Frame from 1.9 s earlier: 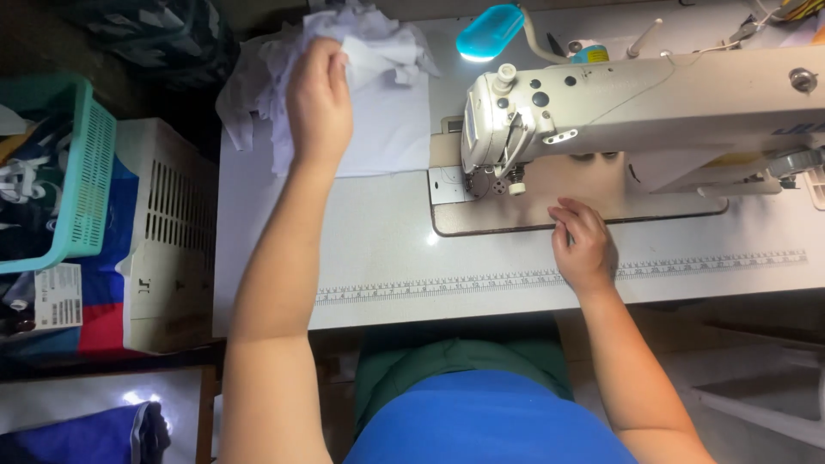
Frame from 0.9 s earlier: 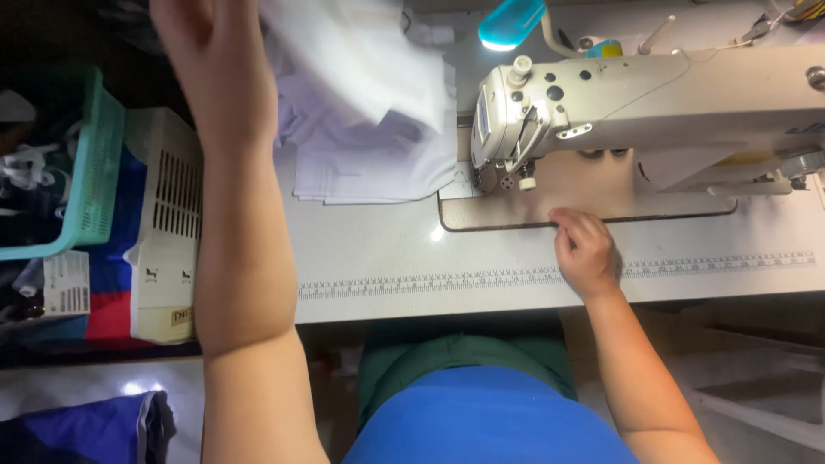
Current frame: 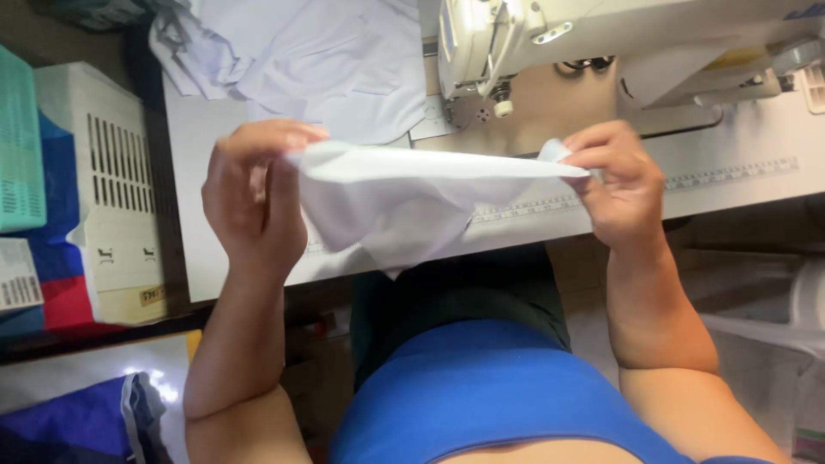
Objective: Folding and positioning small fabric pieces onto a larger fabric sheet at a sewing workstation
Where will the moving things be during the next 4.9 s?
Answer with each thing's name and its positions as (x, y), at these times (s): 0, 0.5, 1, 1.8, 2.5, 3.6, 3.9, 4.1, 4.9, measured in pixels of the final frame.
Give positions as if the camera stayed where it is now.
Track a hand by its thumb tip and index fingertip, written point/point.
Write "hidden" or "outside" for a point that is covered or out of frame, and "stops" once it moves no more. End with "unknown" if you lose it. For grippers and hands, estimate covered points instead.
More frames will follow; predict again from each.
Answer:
long white fabric panel with stripe: (419, 193) (486, 235) (478, 115) (434, 197) (415, 186) (401, 204) (410, 199) (410, 200) (439, 159)
left hand: (283, 153)/(296, 156) (385, 296)/(384, 279) (224, 147)/(220, 156) (257, 251)/(266, 263) (274, 219)/(280, 206) (280, 205)/(250, 171) (211, 197)/(214, 166) (203, 188)/(205, 184) (224, 251)/(234, 247)
right hand: (564, 181)/(561, 176) (620, 193)/(609, 186) (752, 125)/(748, 100) (639, 203)/(605, 192) (455, 262)/(441, 234) (529, 184)/(530, 148) (576, 145)/(567, 115) (587, 140)/(588, 130) (616, 216)/(601, 214)

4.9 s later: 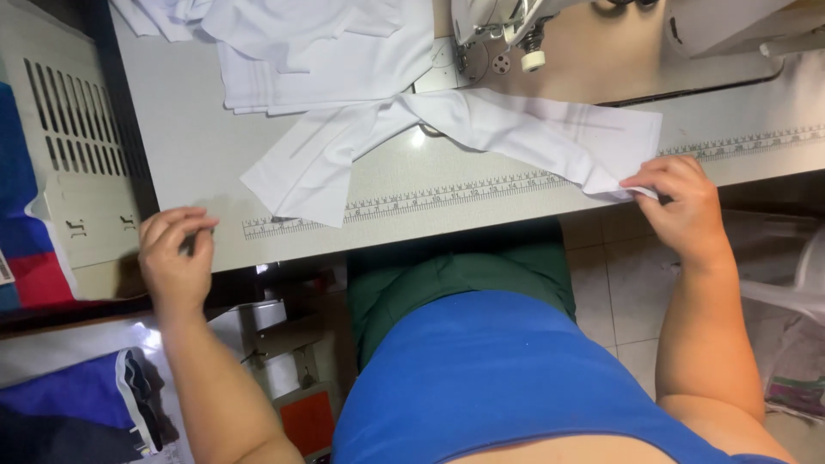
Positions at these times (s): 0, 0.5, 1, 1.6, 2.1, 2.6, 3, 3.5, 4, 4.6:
long white fabric panel with stripe: (445, 119) (464, 137) (441, 99) (429, 173) (418, 174) (396, 174) stops
flat stack of white fabric pieces: (329, 58) (329, 58) (329, 58) (329, 58) (329, 58) (329, 58) (329, 58) (329, 58) outside outside
left hand: (205, 229)/(215, 226) (243, 213)/(242, 215) (23, 117)/(24, 122) (202, 235)/(210, 232) (271, 197)/(238, 161) (253, 205)/(214, 168) (252, 165)/(219, 131) outside outside outside
right hand: (642, 189)/(626, 187) (752, 164)/(746, 154) unknown

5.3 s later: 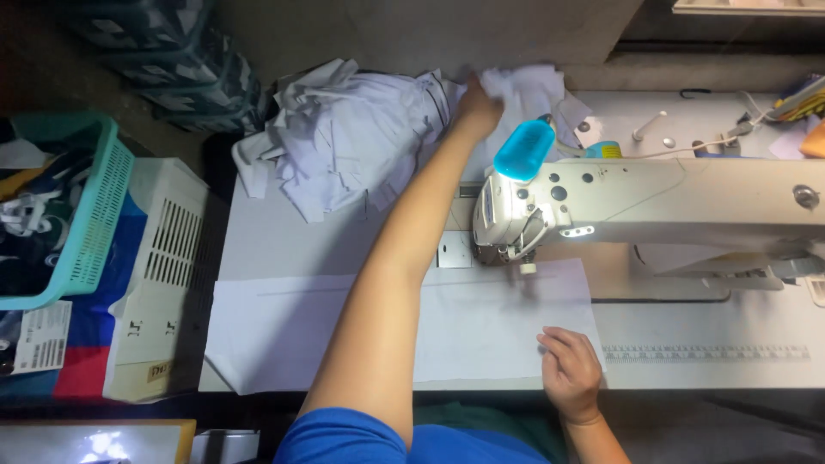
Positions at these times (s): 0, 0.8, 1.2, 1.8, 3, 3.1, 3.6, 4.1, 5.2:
small white rectangular fabric piece: hidden (384, 61) (346, 168) (488, 379) (504, 345) (503, 342) (511, 331) (498, 348) (485, 336)
small white rectangular fabric piece: hidden (385, 59) (352, 171) (508, 376) (504, 335) (505, 319) (400, 304) (434, 317) (434, 317)
left hand: (495, 98)/(479, 66) (366, 53)/(364, 53) (358, 125)/(359, 136) (457, 356)/(459, 328) (472, 316)/(474, 307) (475, 300)/(471, 294) (380, 286)/(378, 279) (491, 335)/(494, 313) (454, 388)/(455, 373)
right hand: (556, 344)/(542, 337) (554, 342)/(540, 337) (550, 343)/(536, 339) (529, 377)/(520, 361) (530, 307)/(524, 296) (527, 297)/(523, 289) (534, 294)/(534, 286) (515, 318)/(512, 310) (521, 372)/(519, 364)

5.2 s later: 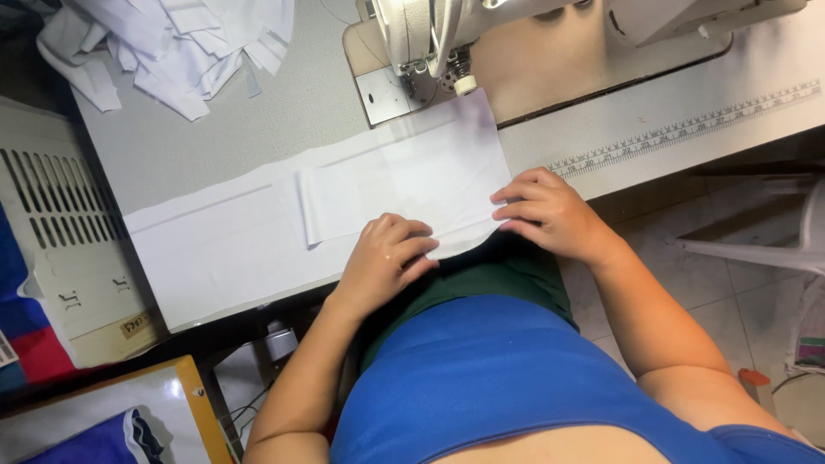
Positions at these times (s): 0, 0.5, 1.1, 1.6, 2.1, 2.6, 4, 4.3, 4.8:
small white rectangular fabric piece: (451, 193) (446, 177) (451, 170) (446, 165) (448, 169) (453, 179) (461, 200) stops
small white rectangular fabric piece: (351, 196) (351, 196) (351, 196) (351, 196) (351, 196) (349, 211) (450, 139) (449, 139) (446, 130)
left hand: (432, 258)/(429, 243) (389, 153)/(386, 146) (395, 135)/(394, 131) (394, 146)/(389, 127) (432, 228)/(428, 227) (371, 212)/(368, 202) (418, 155)/(407, 126) (418, 136)/(405, 108) (411, 129)/(388, 95)
right hand: (501, 220)/(496, 212) (466, 126)/(466, 113) (481, 106)/(485, 106) (489, 129)/(498, 125) (505, 206)/(507, 201) (493, 206)/(492, 198) (484, 126)/(491, 96) (473, 111)/(486, 77) (479, 106)/(494, 71)

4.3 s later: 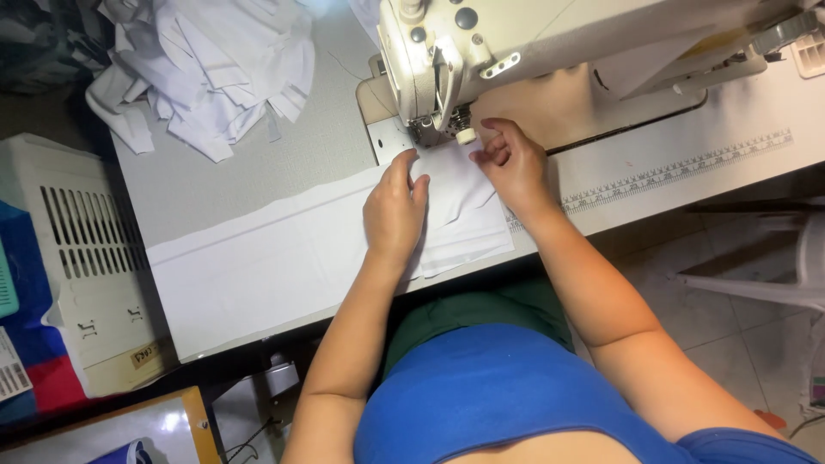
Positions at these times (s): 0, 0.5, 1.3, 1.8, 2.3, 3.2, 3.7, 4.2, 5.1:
crumpled heap of white fabric pieces: (213, 71) (213, 71) (213, 71) (213, 71) (236, 16) (297, 5) (280, 102) stops
small white rectangular fabric piece: (451, 183) (448, 175) (433, 177) stops
curved white fabric piece: hidden hidden hidden hidden hidden outside outside (392, 238) (216, 288)
tapered white fabric piece: hidden hidden hidden hidden hidden hidden outside (397, 247) (549, 175)
left hand: (423, 179)/(411, 155) (416, 173)/(396, 143) (290, 255)/(256, 226) (246, 149)/(212, 120) (255, 4)/outside outside outside (385, 171)/(384, 192) (168, 272)/(167, 273)
right hand: (474, 156)/(484, 127) (479, 152)/(492, 123) (487, 196)/(490, 196) (500, 192)/(501, 185) (503, 188)/(499, 181) (504, 193)/(497, 188) (508, 190)/(500, 185) (400, 246)/(409, 196) (577, 154)/(574, 159)

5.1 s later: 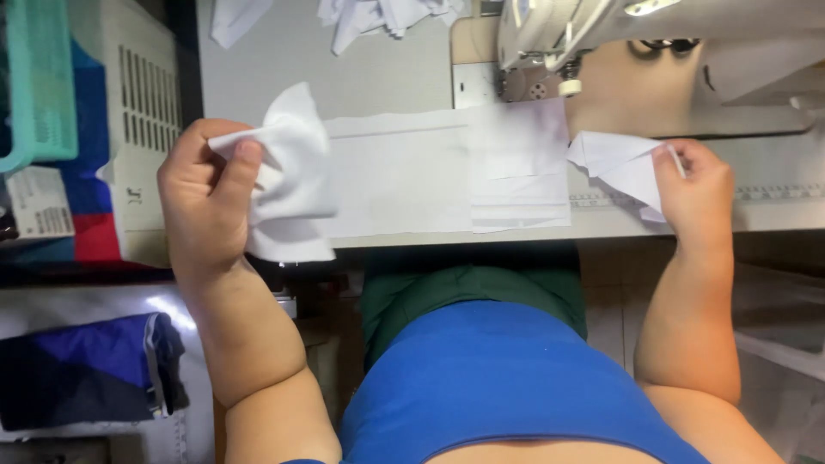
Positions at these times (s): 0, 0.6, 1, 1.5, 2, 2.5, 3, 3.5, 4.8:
curved white fabric piece: (290, 174) (495, 246) (491, 200) (469, 168) (447, 165) (434, 164) (435, 166) (455, 139) (418, 189)
left hand: (252, 141)/(248, 144) (490, 244)/(486, 210) (450, 194)/(449, 191) (397, 173)/(391, 152) (363, 169)/(362, 151) (351, 178)/(344, 158) (351, 179)/(344, 158) (464, 171)/(470, 164) (361, 184)/(355, 159)
right hand: (664, 149)/(657, 155) (507, 229)/(500, 225) (547, 157)/(535, 165) (543, 152)/(544, 143) (520, 164)/(517, 139) (503, 172)/(503, 135) (504, 175)/(504, 136) (480, 215)/(452, 148) (462, 158)/(454, 136)

